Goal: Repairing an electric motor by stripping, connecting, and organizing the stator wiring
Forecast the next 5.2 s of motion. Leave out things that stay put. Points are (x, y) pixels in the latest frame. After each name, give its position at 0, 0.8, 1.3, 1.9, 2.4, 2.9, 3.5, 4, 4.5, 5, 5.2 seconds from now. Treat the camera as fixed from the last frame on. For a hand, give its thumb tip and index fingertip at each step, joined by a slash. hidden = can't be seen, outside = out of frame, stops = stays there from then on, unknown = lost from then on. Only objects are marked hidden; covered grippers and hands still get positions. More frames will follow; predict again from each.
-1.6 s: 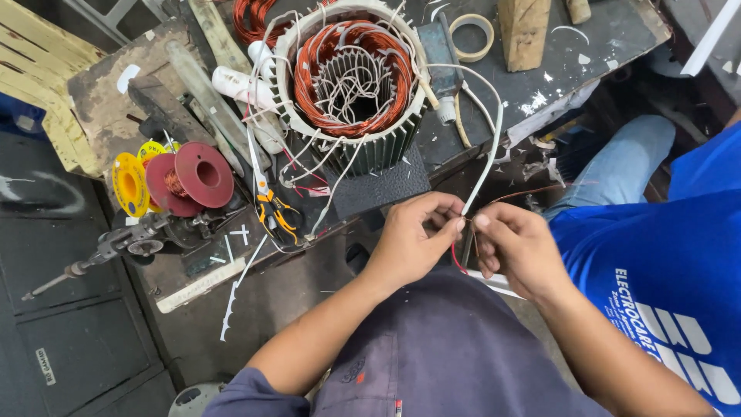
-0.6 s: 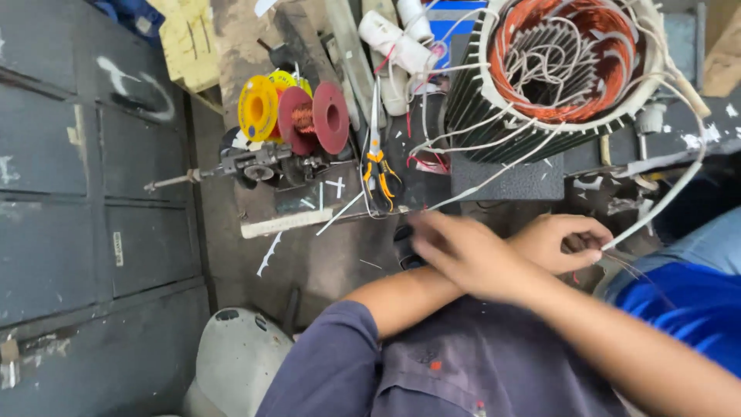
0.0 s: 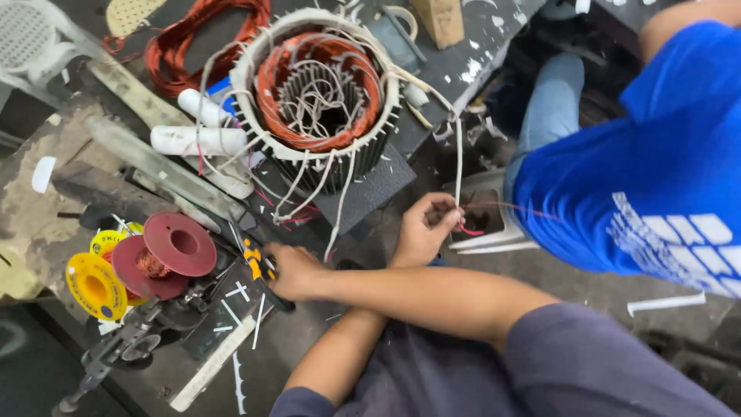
orange-handled scissors: (251, 255) (555, 288) (534, 245) (535, 247) (537, 251) (573, 241) (436, 90) (421, 121) stops
white-sleeved lead wire with red tip: (459, 174) (497, 175) (497, 170) (505, 173) (506, 169) (460, 187) (427, 208) (423, 206) (425, 192) (416, 202) (410, 196)
left hand: (460, 212)/(459, 204) (506, 211)/(497, 204) (509, 204)/(500, 197) (513, 212)/(527, 182) (517, 215)/(533, 194) (458, 234)/(467, 213) (392, 280)/(400, 278) (396, 267)/(401, 274) (392, 274)/(400, 287) (378, 274)/(387, 299) (370, 278)/(377, 296)
right hand: (268, 285)/(265, 254) (562, 338)/(537, 301) (523, 283)/(506, 260) (517, 289)/(511, 260) (519, 289)/(511, 271) (544, 275)/(557, 246) (445, 91)/(438, 74) (450, 70)/(448, 61) (408, 263)/(401, 252) (404, 252)/(400, 259) (411, 256)/(407, 230)

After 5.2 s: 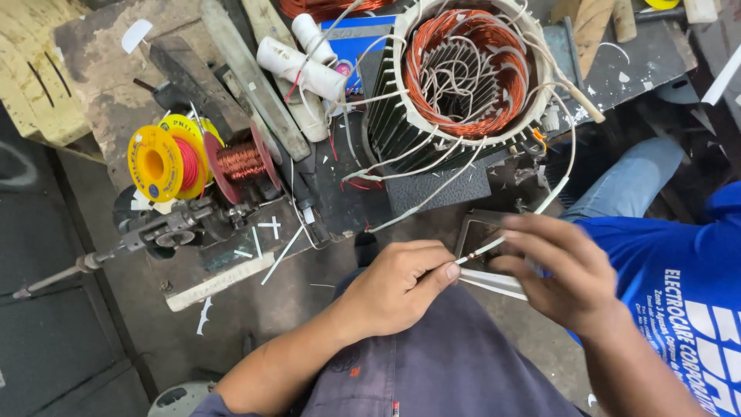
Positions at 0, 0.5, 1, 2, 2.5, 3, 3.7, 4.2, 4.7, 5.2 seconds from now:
motor stator with copper windings: (463, 79) (463, 79) (463, 79) (463, 79) (464, 83) (448, 72) (440, 71) (437, 74) (447, 80) (447, 80)
white-sleeved lead wire with red tip: (544, 205) (524, 230) (579, 205) outside stops
white-sleeved lead wire with red tip: hidden hidden hidden hidden hidden hidden hidden hidden (398, 26) (381, 54)
left hand: (457, 265)/(447, 285) (455, 272)/(448, 290) (286, 241)/(291, 242) (375, 143)/(366, 124) (359, 78)/(350, 49) (412, 200)/(415, 170) (364, 104)/(350, 70) (352, 80)/(347, 72) (383, 63)/(375, 58) (374, 59)/(379, 67)
right hand: (496, 261)/(509, 236) (472, 266)/(463, 257) (540, 251)/(535, 241) (633, 34)/(625, 27) (553, 74)/(555, 10) outside (505, 73)/(500, 54) (395, 32)/outside (405, 5)/outside (438, 46)/(423, 6)

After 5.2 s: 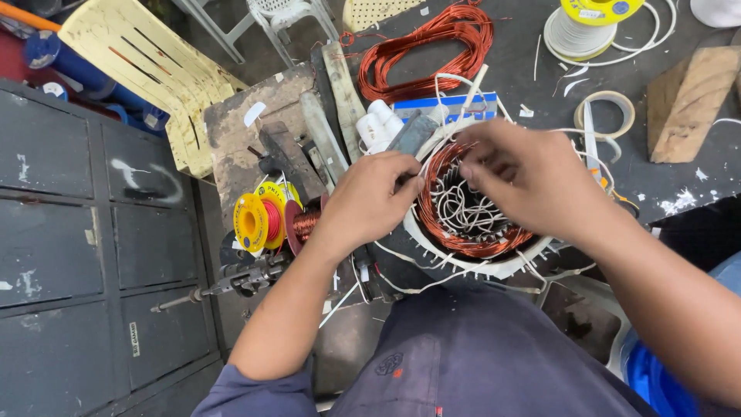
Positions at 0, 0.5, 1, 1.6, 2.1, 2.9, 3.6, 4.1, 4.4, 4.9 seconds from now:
white-sleeved lead wire with red tip: (421, 174) (391, 222) (402, 293) (472, 363) (549, 217) (452, 194) (421, 198) (364, 174) (353, 172) (322, 167)
left hand: (416, 177)/(423, 179) (375, 236)/(379, 233) (359, 310)/(370, 249) outside/(362, 410) (374, 195)/(388, 183) (408, 188)/(412, 187) (382, 190)/(376, 181) (277, 175)/(280, 172) (258, 178)/(262, 176) (225, 177)/(239, 178)
right hand: (472, 173)/(460, 140) (482, 238)/(474, 225) (440, 210)/(417, 215) (502, 331)/(416, 325) (524, 269)/(513, 244) (471, 212)/(454, 201) (453, 227)/(445, 208) (446, 203)/(433, 188) (445, 182)/(434, 167) (443, 171)/(438, 142)

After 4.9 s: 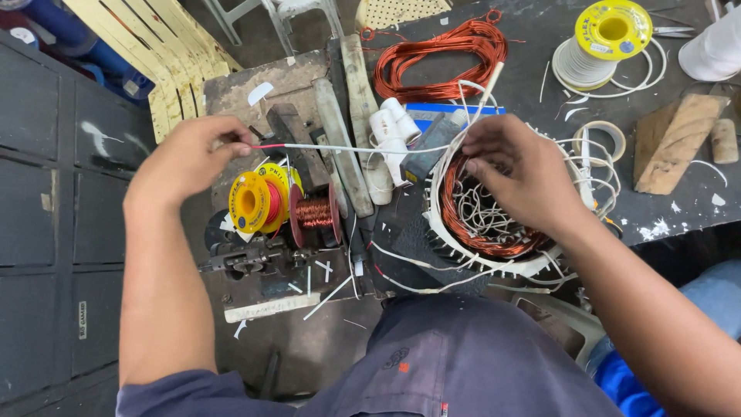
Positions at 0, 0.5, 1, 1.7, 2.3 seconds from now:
white-sleeved lead wire with red tip: (347, 149) (440, 176) (394, 206) (415, 199) (415, 199)
left hand: (240, 148)/(254, 151) (423, 190)/(435, 181) (361, 233)/(370, 237) (420, 180)/(412, 147) (409, 202)/(405, 205)
right hand: (470, 168)/(469, 140) (468, 169)/(469, 148) (482, 166)/(481, 155) (501, 149)/(495, 127) (522, 159)/(518, 136)

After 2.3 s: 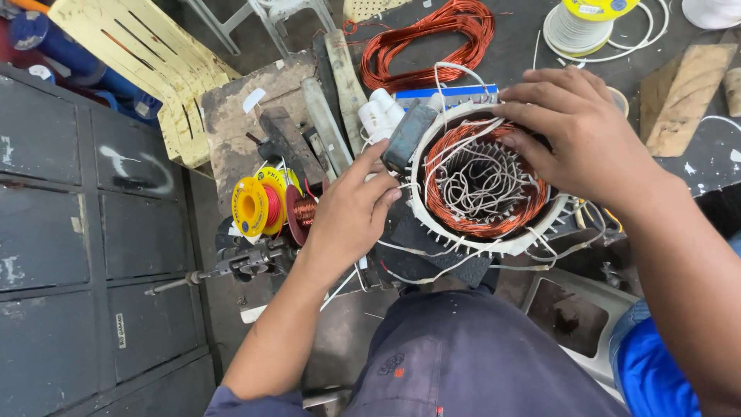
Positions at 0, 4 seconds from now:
right hand: (501, 134)/(495, 111) (549, 265)/(550, 260)

